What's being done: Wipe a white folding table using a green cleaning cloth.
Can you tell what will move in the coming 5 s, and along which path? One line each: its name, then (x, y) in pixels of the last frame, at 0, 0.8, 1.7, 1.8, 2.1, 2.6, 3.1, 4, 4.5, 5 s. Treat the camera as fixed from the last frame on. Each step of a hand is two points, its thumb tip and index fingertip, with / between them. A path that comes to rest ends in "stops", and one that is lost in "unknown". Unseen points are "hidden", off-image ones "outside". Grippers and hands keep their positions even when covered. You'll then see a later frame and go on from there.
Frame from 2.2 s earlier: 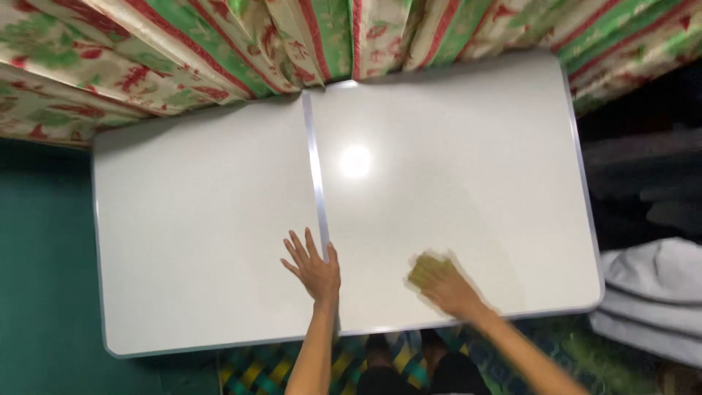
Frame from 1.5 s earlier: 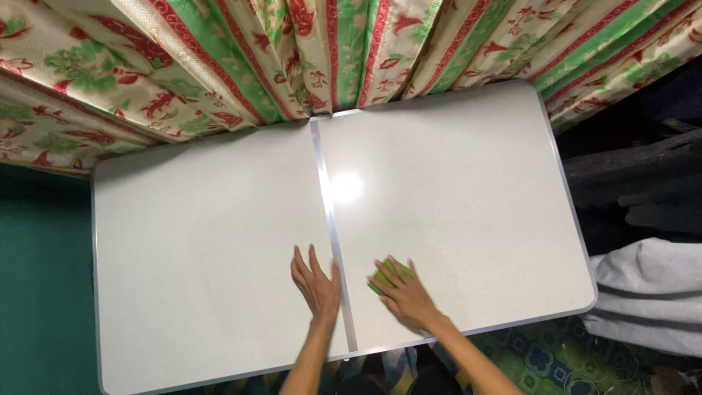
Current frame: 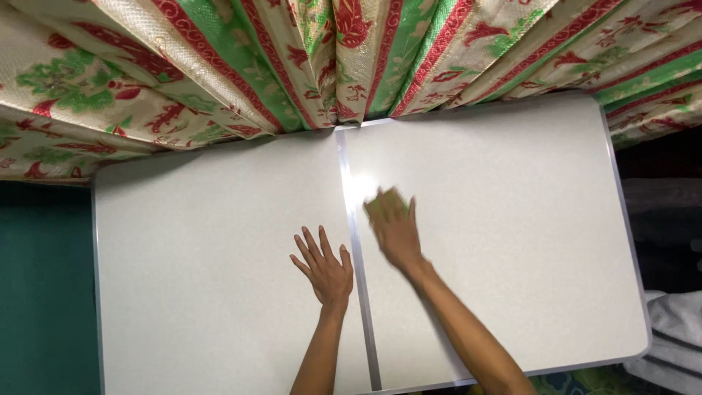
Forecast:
green cleaning cloth: (386, 208) (377, 222) (419, 192) (483, 168) (453, 131) (479, 216) (455, 237) (528, 214) (459, 201) (470, 135)
left hand: (342, 247)/(319, 228) (343, 247)/(319, 227) (347, 245)/(326, 225) (347, 244)/(325, 225) (346, 245)/(324, 226) (370, 252)/(328, 226) (409, 249)/(380, 218) (443, 233)/(424, 205) stops
right hand: (373, 222)/(368, 200) (364, 241)/(358, 219) (410, 204)/(403, 183) (468, 179)/(466, 158) (434, 138)/(442, 114) (467, 230)/(462, 207) (444, 256)/(434, 237) (512, 229)/(510, 206) (450, 220)/(437, 201) (454, 151)/(448, 134)

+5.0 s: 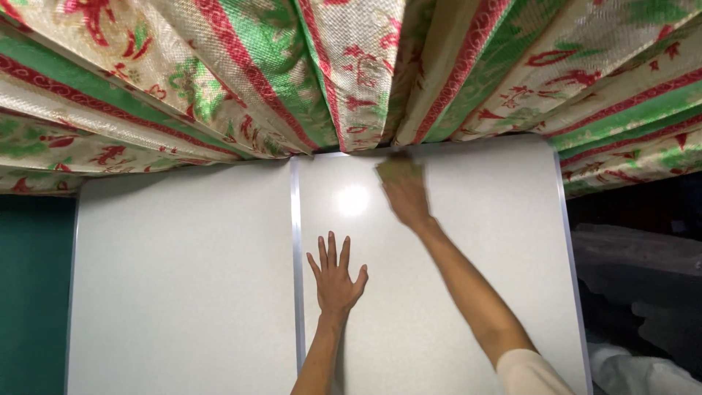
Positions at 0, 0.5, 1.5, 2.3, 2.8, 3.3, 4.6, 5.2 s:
green cleaning cloth: (399, 171) (477, 199) (430, 240) (404, 232) (483, 178) (380, 194) (452, 179) (545, 237)
right hand: (384, 186)/(379, 168) (458, 207)/(459, 186) (415, 259)/(411, 236) (396, 247)/(387, 229) (462, 184)/(470, 163) (373, 213)/(362, 197) (442, 194)/(438, 174) (520, 247)/(526, 222)

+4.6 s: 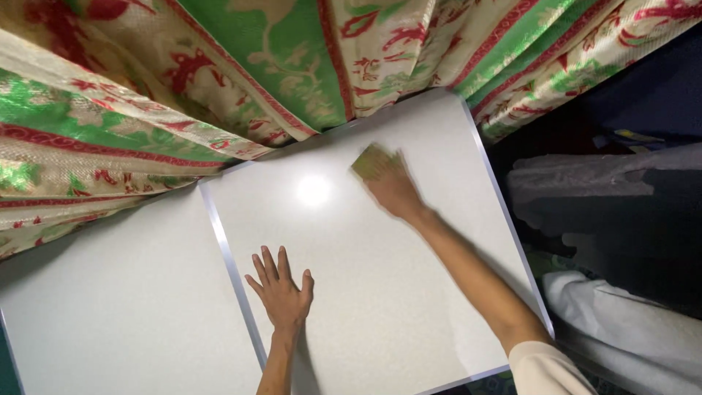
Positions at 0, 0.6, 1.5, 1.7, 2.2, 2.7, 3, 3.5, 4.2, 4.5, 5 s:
green cleaning cloth: (374, 166) (475, 203) (511, 354) (489, 380) (485, 383) outside (473, 368) outside outside (391, 352) (357, 386)
left hand: (308, 272)/(281, 248) (309, 272)/(282, 247) (306, 307)/(279, 271) (308, 326)/(287, 297) outside/(270, 372) outside/(250, 375) outside/(251, 376) outside/(240, 384) outside outside outside/(203, 394)
right hand: (368, 183)/(359, 163) (455, 218)/(454, 193) (485, 359)/(494, 336) (462, 382)/(474, 358) (464, 388)/(472, 364) outside (446, 373)/(450, 348) outside outside (373, 362)/(368, 335) outside/(335, 383)

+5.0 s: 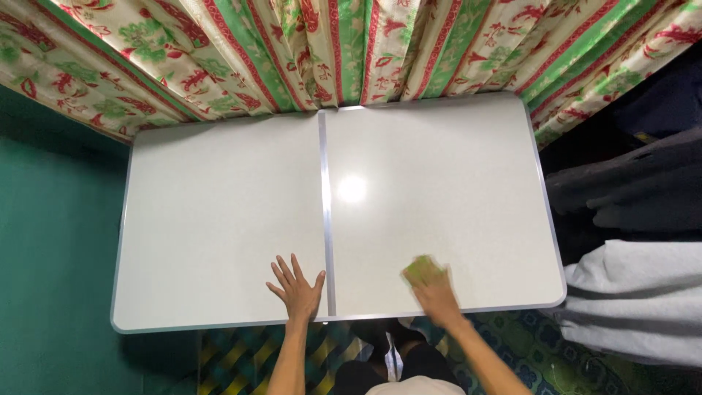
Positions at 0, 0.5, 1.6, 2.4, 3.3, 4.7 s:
green cleaning cloth: (422, 272) (386, 235) (529, 248) (527, 191) (520, 157) (430, 178)
left hand: (325, 273)/(289, 255) (332, 275)/(294, 256) (368, 227)/(334, 208) stops
right hand: (412, 288)/(404, 268) (377, 251)/(370, 231) (512, 256)/(520, 235) (512, 200)/(515, 180) (499, 161)/(507, 142) (415, 190)/(414, 172)

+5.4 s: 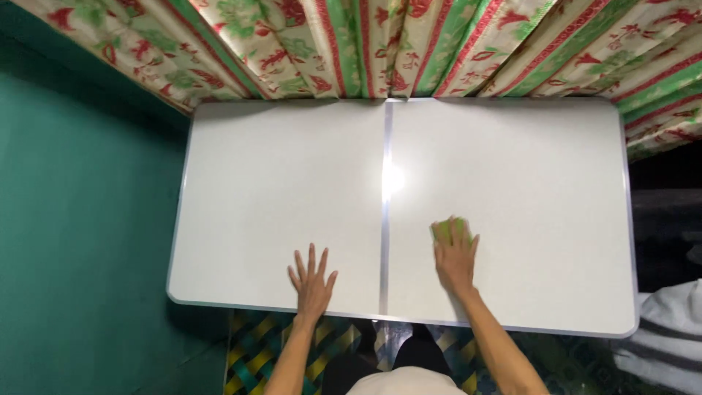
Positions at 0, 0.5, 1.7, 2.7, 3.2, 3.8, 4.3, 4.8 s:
green cleaning cloth: (451, 233) (357, 273) (344, 253) (333, 287) (342, 215) (369, 180) (350, 247) (311, 222)
left hand: (336, 274)/(326, 249) (301, 285)/(289, 261) (276, 291)/(245, 267) stops
right hand: (435, 245)/(434, 224) (349, 286)/(339, 269) (330, 269)/(326, 246) (324, 307)/(312, 287) (328, 228)/(325, 208) (355, 190)/(353, 170) (335, 263)/(331, 241) (298, 237)/(294, 217)

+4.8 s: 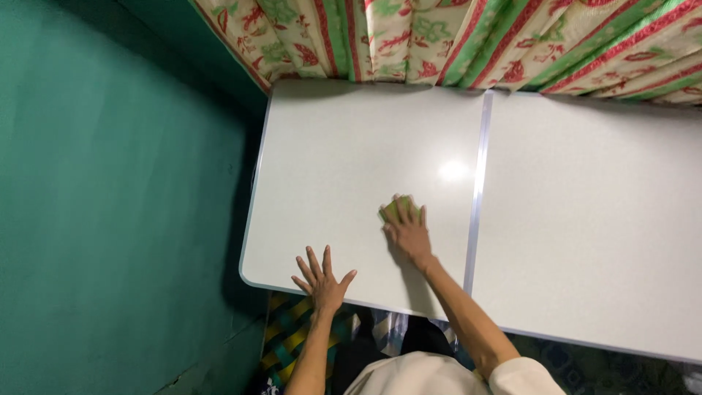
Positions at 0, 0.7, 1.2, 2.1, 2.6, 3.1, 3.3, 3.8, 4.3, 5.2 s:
green cleaning cloth: (400, 212) (371, 257) (449, 255) (355, 216) (397, 256) (351, 285) (360, 249) (326, 291) (296, 290) (347, 184)
left hand: (355, 274)/(326, 247) (324, 280)/(292, 244) (301, 272)/(272, 247) (296, 274)/(272, 255) (295, 273)/(272, 256) (294, 287)/(273, 268) (286, 306)/(269, 287) (276, 310)/(262, 290) (265, 306)/(253, 282) (267, 243)/(251, 227)
right hand: (384, 226)/(382, 205) (358, 270)/(355, 250) (426, 259)/(433, 237) (342, 229)/(338, 208) (386, 272)/(381, 251) (346, 304)/(333, 285) (349, 267)/(341, 247) (320, 316)/(305, 298) (293, 312)/(280, 295) (337, 197)/(333, 176)

